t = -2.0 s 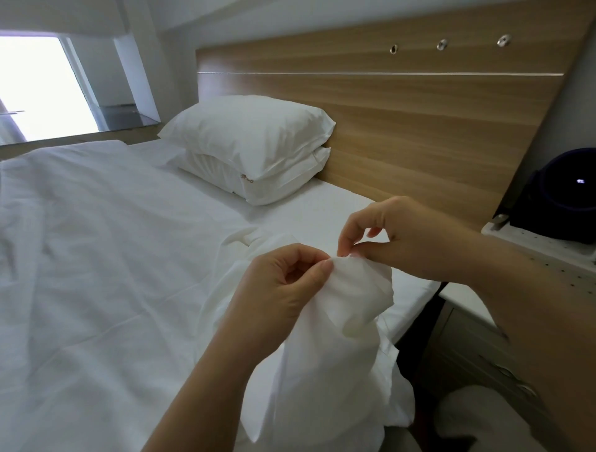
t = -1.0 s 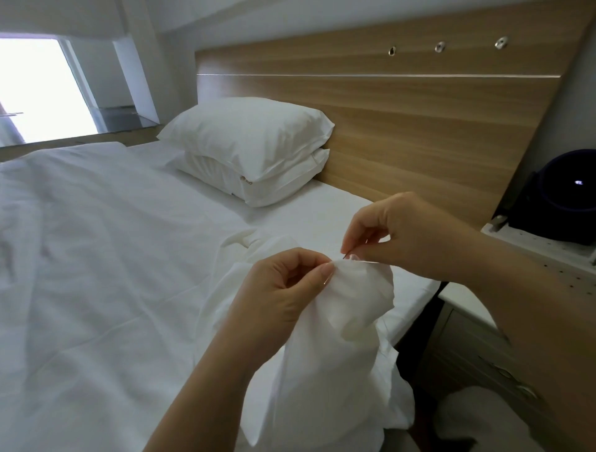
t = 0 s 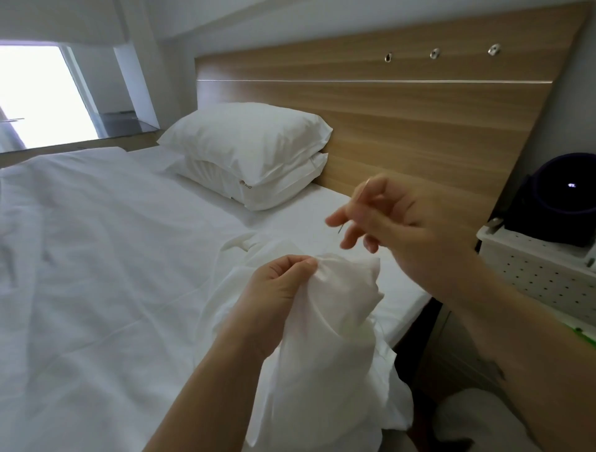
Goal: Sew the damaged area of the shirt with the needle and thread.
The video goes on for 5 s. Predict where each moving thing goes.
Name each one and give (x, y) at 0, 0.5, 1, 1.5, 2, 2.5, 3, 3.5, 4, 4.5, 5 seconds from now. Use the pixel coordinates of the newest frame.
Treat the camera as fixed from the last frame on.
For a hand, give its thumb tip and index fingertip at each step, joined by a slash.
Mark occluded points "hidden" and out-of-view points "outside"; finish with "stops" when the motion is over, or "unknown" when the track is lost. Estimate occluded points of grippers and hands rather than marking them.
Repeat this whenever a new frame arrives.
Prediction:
white shirt: (319, 350) (322, 347) (322, 344) (321, 343) (322, 344) (320, 343) (321, 342) (323, 342) (325, 342) (324, 338) (324, 345)
sewing needle with thread: (342, 226) (388, 208) (418, 179) (360, 266) (356, 149) (352, 262) (363, 130) (372, 131) (388, 75) (385, 39) (319, 211)
left hand: (315, 259)/(326, 270) (309, 258)/(316, 270) (305, 256)/(315, 268) (300, 255)/(305, 265) (299, 255)/(306, 263) (295, 253)/(303, 262) (296, 253)/(306, 264) (300, 252)/(307, 261) (300, 252)/(304, 263) (297, 251)/(306, 259) (305, 251)/(302, 265)
right hand: (340, 206)/(349, 209) (381, 199)/(378, 203) (414, 189)/(418, 194) (365, 271)/(372, 275) (367, 165)/(371, 169) (356, 259)/(361, 264) (366, 146)/(377, 148) (371, 143)/(383, 144) (401, 95)/(400, 94) (402, 61)/(397, 66) (320, 212)/(335, 230)

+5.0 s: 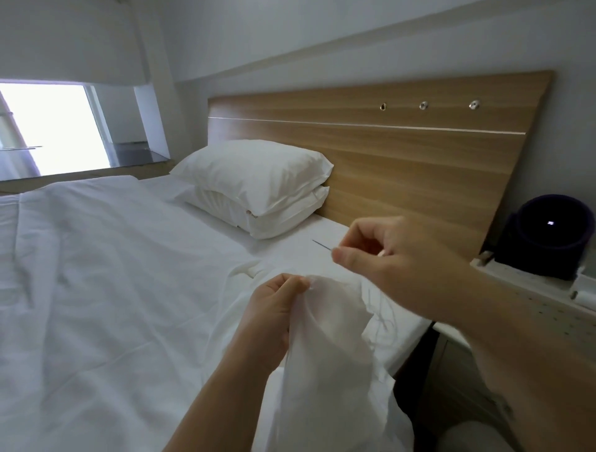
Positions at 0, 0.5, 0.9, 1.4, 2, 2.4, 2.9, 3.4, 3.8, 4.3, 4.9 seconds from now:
sewing needle with thread: (324, 246) (328, 261) (328, 283) (331, 286) (332, 280) (332, 277) (325, 278) (327, 281) (311, 262) (325, 250) (347, 231)
left hand: (310, 279)/(308, 292) (317, 288)/(316, 300) (324, 286)/(323, 298) (317, 284)/(323, 296) (320, 280)/(326, 289) (323, 276)/(330, 284) (318, 274)/(324, 281) (316, 272)/(327, 278) (321, 275)/(333, 279) (324, 279)/(335, 283) (326, 284)/(335, 296)
right hand: (325, 247)/(337, 262) (334, 268)/(332, 280) (337, 287)/(343, 300) (340, 292)/(343, 298) (338, 286)/(341, 286) (338, 282)/(345, 289) (331, 290)/(330, 291) (329, 319)/(322, 302) (330, 278)/(334, 272) (316, 259)/(321, 275) (348, 228)/(345, 243)

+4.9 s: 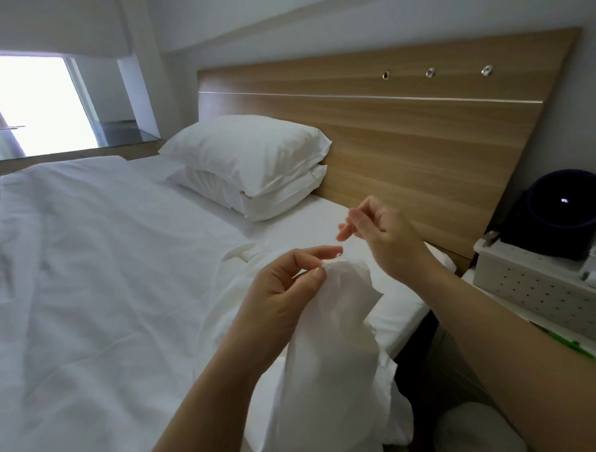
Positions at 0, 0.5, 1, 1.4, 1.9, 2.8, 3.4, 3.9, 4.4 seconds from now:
sewing needle with thread: (348, 210) (362, 235) (383, 241) (371, 223) (329, 215) (354, 220) (370, 225) (363, 230) (317, 218)
left hand: (326, 270)/(337, 285) (328, 279)/(333, 291) (336, 285)/(339, 297) (344, 287)/(346, 290) (350, 293)/(350, 295) (333, 291)/(338, 298) (334, 292)/(338, 300) (331, 291)/(335, 297) (327, 276)/(332, 283)
right hand: (350, 206)/(346, 223) (367, 238)/(375, 249) (389, 242)/(395, 252) (367, 229)/(366, 243) (335, 227)/(328, 238) (356, 225)/(357, 235) (376, 224)/(377, 234) (364, 236)/(367, 244) (317, 227)/(324, 248)

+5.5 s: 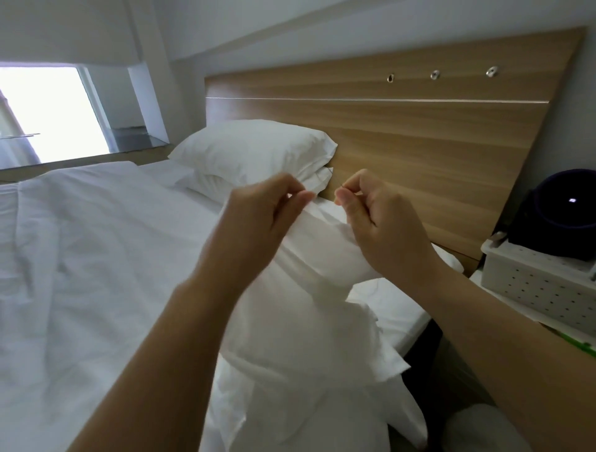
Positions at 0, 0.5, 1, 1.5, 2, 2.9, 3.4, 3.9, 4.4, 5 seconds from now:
white shirt: (307, 326) (322, 367) (327, 363) (329, 364) (337, 364) (341, 364) (333, 367) stops
sewing needle with thread: (339, 186) (370, 230) (371, 215) (376, 219) (376, 213) (362, 254) (386, 262) (357, 276) (368, 285) (371, 288)
left hand: (311, 186)/(300, 202) (315, 284)/(335, 280) (365, 274)/(361, 280) (358, 281)/(345, 279) (381, 275)/(372, 252) (359, 260)/(366, 270) (361, 291)/(369, 302) stops
right hand: (338, 189)/(342, 205) (369, 236)/(365, 250) (366, 221)/(364, 233) (376, 229)/(372, 239) (375, 222)/(371, 232) (363, 264)/(365, 262) (391, 286)/(381, 286) (362, 279)/(360, 277) (370, 289)/(365, 288) (372, 288)/(367, 287)

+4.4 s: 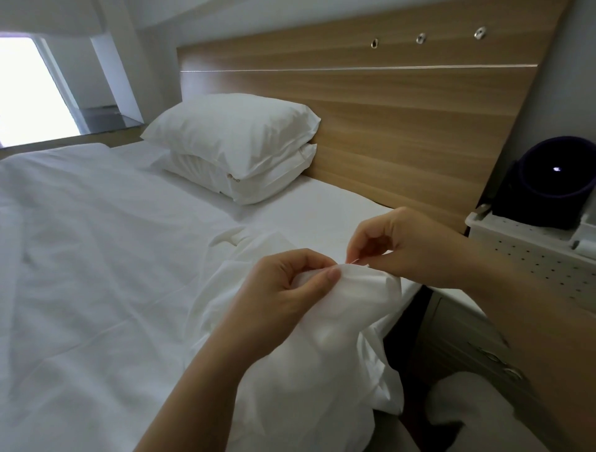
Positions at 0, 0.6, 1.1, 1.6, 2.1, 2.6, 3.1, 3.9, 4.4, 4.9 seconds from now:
white shirt: (309, 349) (312, 346) (312, 344) (311, 345) (311, 344) (316, 343) (309, 346) (317, 338) stops
sewing needle with thread: (349, 263) (353, 265) (349, 260) (350, 261) (334, 255) (330, 251) (339, 303) (341, 235) (345, 200) (348, 156)
left hand: (342, 267)/(347, 277) (345, 267)/(350, 276) (345, 265)/(351, 275) (343, 263)/(349, 272) (332, 256)/(338, 266) (334, 259)/(337, 270) (318, 249)/(328, 260) (320, 238)/(318, 252) (315, 240)/(314, 253) (297, 242)/(306, 245)
right hand: (352, 267)/(346, 265) (354, 266)/(348, 265) (350, 262)/(344, 257) (348, 277)/(337, 277) (346, 243)/(335, 236) (326, 247)/(324, 248) (337, 303)/(340, 311) (341, 234)/(337, 241) (348, 196)/(343, 207) (343, 163)/(350, 176)

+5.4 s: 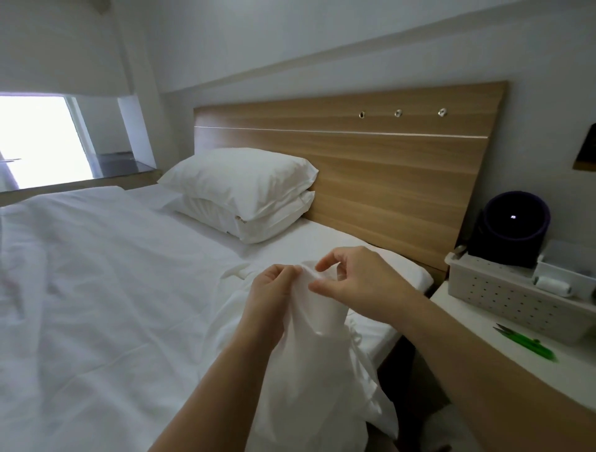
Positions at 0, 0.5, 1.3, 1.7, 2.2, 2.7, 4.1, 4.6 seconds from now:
white shirt: (310, 359) (310, 357) (305, 361) (308, 357) (307, 356) (306, 350) (311, 348) (307, 345)
sewing needle with thread: (326, 228) (316, 244) (315, 312) (306, 271) (307, 277) (315, 267) (323, 255) (325, 248)
left hand: (298, 269)/(303, 274) (295, 269)/(301, 276) (286, 274)/(296, 284) (303, 270)/(308, 277) (300, 270)/(310, 275) (304, 272)/(304, 282) (303, 273)/(308, 259) (286, 272)/(304, 276)
right hand: (305, 280)/(312, 267) (309, 245)/(314, 247) (310, 323)/(312, 325) (297, 271)/(309, 268) (305, 280)/(312, 286) (309, 265)/(315, 268) (323, 257)/(318, 266) (325, 250)/(320, 259)

